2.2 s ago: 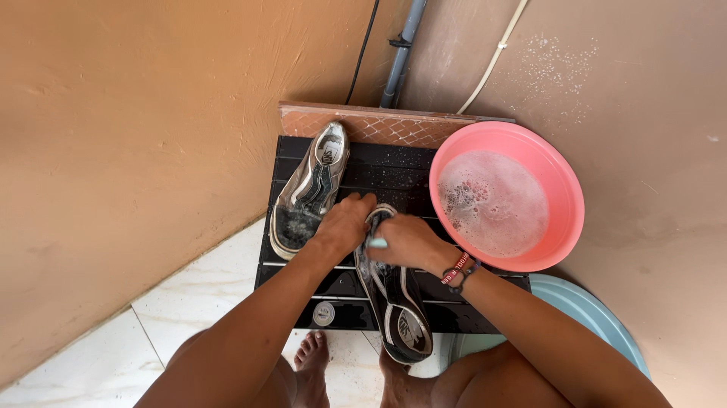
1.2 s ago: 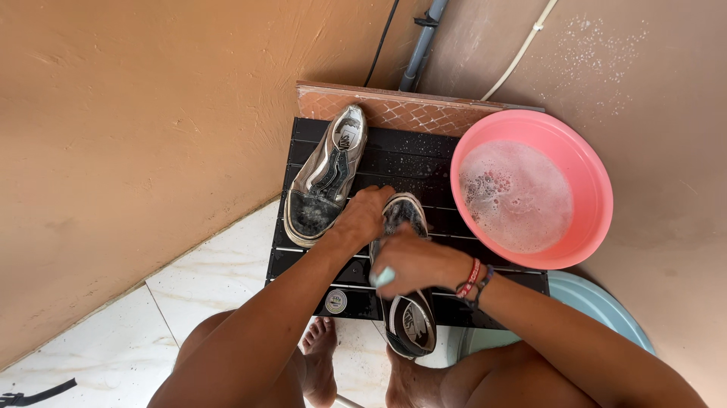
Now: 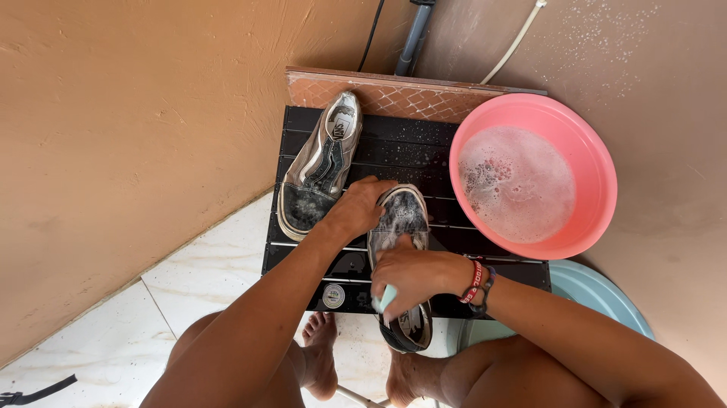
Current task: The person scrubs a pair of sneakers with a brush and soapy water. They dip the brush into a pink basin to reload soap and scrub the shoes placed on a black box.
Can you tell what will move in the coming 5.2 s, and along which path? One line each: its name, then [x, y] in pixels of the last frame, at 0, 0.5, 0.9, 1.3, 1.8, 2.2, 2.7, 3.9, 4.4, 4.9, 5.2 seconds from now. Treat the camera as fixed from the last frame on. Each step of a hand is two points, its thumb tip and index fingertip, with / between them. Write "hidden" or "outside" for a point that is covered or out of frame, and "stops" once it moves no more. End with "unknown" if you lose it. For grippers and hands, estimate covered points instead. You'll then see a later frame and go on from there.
light blue scrub brush: [387, 296] [392, 251] [391, 237] [390, 234] [395, 235] [392, 234] [384, 263] [393, 217] [396, 243] [404, 226] [377, 275]
right hand: [386, 318]/[390, 306] [382, 275]/[382, 266] [383, 267]/[384, 254] [376, 257]/[385, 246] [390, 251]/[389, 240] [388, 248]/[391, 239] [372, 285]/[378, 274] [384, 229]/[392, 215] [381, 263]/[398, 251] [395, 240]/[406, 226] [370, 300]/[375, 282]

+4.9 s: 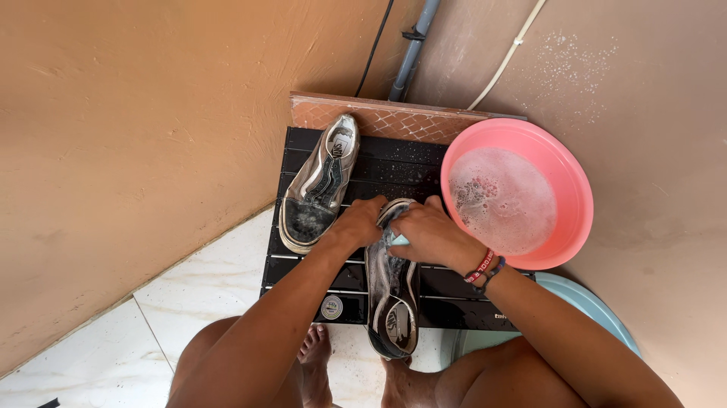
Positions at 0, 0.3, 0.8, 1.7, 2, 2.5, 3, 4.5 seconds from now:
black and white sneaker: [392, 280] [389, 271] [379, 259] [377, 253] [380, 259] [379, 256] [380, 249] [379, 255]
light blue scrub brush: [398, 238] [374, 284] [380, 250] [437, 201] [427, 203] [422, 206] [494, 192] [385, 196]
left hand: [379, 231]/[384, 201] [374, 224]/[378, 202] [362, 213]/[369, 191] [396, 274]/[379, 270] [417, 279]/[385, 243] [413, 289]/[388, 260] [419, 315]/[395, 256] [398, 304]/[393, 267]
right hand: [389, 252]/[400, 239] [367, 308]/[371, 291] [369, 264]/[372, 258] [428, 184]/[435, 192] [422, 179]/[423, 191] [414, 203]/[416, 196] [484, 179]/[492, 189] [373, 198]/[388, 202]

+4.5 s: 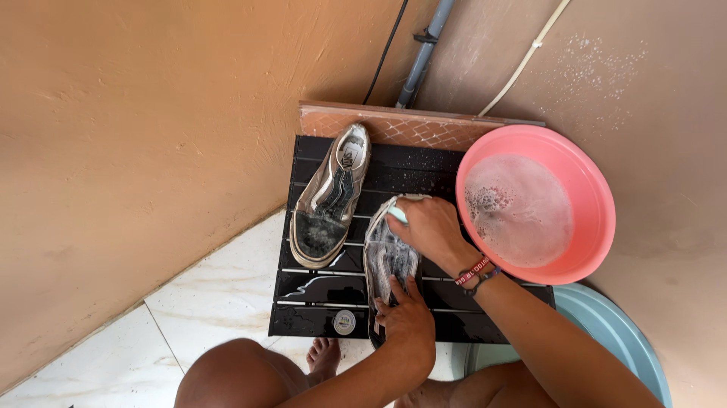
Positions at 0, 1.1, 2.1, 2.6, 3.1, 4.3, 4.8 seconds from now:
light blue scrub brush: [400, 212] [387, 230] [387, 258] [382, 244] [393, 220] [395, 212] [384, 225]
right hand: [388, 214]/[403, 217] [377, 231]/[396, 247] [380, 269]/[408, 268] [370, 256]/[382, 259] [378, 222]/[394, 234] [382, 212]/[401, 232] [372, 222]/[389, 239]

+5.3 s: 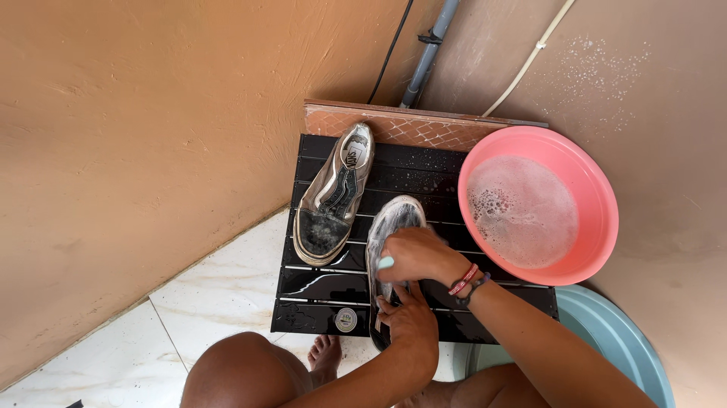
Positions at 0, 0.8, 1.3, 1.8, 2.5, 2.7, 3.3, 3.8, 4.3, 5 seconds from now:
black and white sneaker: [394, 269] [395, 269] [394, 271] [393, 272] [394, 270] [394, 271] [392, 269] [393, 270] [394, 269] [380, 255]
light blue scrub brush: [387, 262] [385, 263] [388, 233] [381, 243] [414, 199] [394, 248] [397, 222] [408, 241] [406, 275] [430, 249]
left hand: [413, 319]/[410, 283] [412, 317]/[409, 282] [411, 320]/[410, 280] [409, 319]/[409, 281] [409, 321]/[411, 280] [412, 318]/[410, 280] [410, 312]/[408, 278] [411, 320]/[409, 278] [414, 315]/[406, 286] [353, 302]/[370, 249]
right hand: [382, 277]/[406, 270] [374, 282]/[401, 277] [371, 238]/[393, 251] [372, 249]/[386, 260] [391, 210]/[408, 221] [380, 262]/[409, 256] [385, 225]/[400, 227] [398, 254]/[402, 241] [394, 283]/[420, 274] [414, 265]/[426, 255]

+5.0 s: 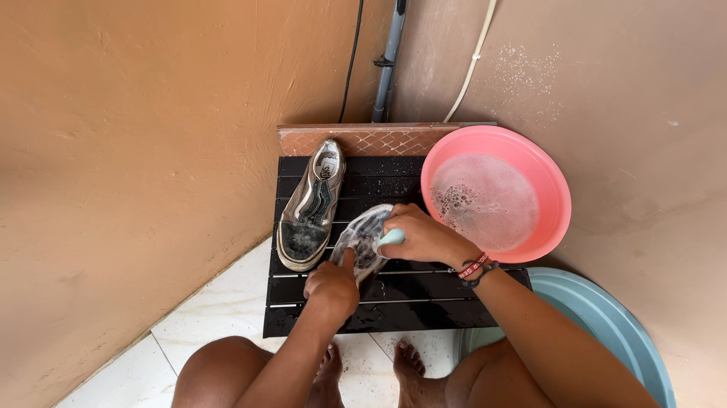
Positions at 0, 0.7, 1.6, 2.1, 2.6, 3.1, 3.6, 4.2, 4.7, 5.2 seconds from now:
black and white sneaker: [356, 254] [354, 265] [351, 268] [353, 267] [360, 268] stops
light blue scrub brush: [392, 237] [359, 288] [356, 266] [356, 266] [359, 294] [358, 254] [345, 290] [365, 297] [376, 305] [383, 260]
left hand: [334, 300]/[346, 250] [342, 281]/[329, 271] [329, 281]/[317, 264] [336, 281]/[324, 265] [345, 293]/[329, 277] [343, 289]/[332, 280] [341, 287]/[334, 282] [351, 288]/[335, 281] [348, 274]/[330, 267] [340, 267]/[331, 268]
right hand: [379, 253]/[390, 244] [348, 308]/[361, 299] [347, 289]/[349, 279] [348, 284]/[354, 274] [351, 317]/[360, 305] [349, 267]/[351, 258] [336, 308]/[337, 296] [364, 318]/[365, 308] [378, 330]/[373, 315] [378, 277]/[375, 265]

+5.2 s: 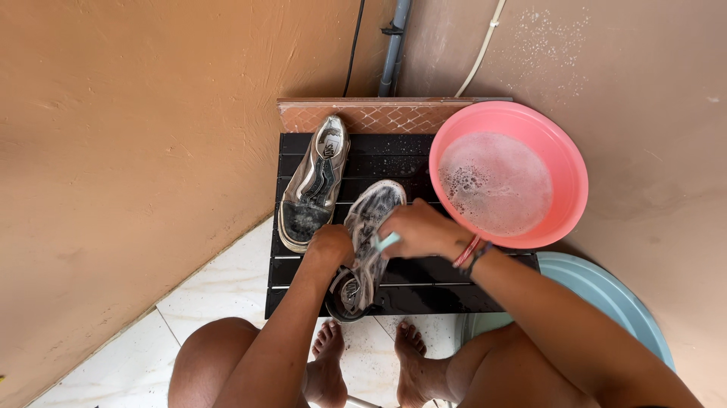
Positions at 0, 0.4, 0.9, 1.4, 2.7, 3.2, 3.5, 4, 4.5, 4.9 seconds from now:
light blue scrub brush: [387, 241] [385, 233] [393, 209] [483, 152] [429, 189] [361, 196] [355, 193] [359, 197] [364, 205] [371, 224]
left hand: [343, 247]/[333, 247] [340, 236]/[340, 243] [347, 245]/[337, 247] [361, 260]/[342, 255] [407, 250]/[389, 234] [423, 302]/[392, 257] [406, 292]/[393, 259] [405, 290]/[396, 262] [397, 316]/[395, 264] [394, 320]/[395, 266]
right hand: [382, 260]/[380, 247] [379, 247]/[385, 238] [385, 223]/[387, 211] [470, 138]/[479, 148] [421, 188]/[425, 181] [355, 207]/[359, 199] [344, 204]/[356, 207] [347, 207]/[355, 199] [348, 214]/[360, 213] [366, 236]/[377, 225]

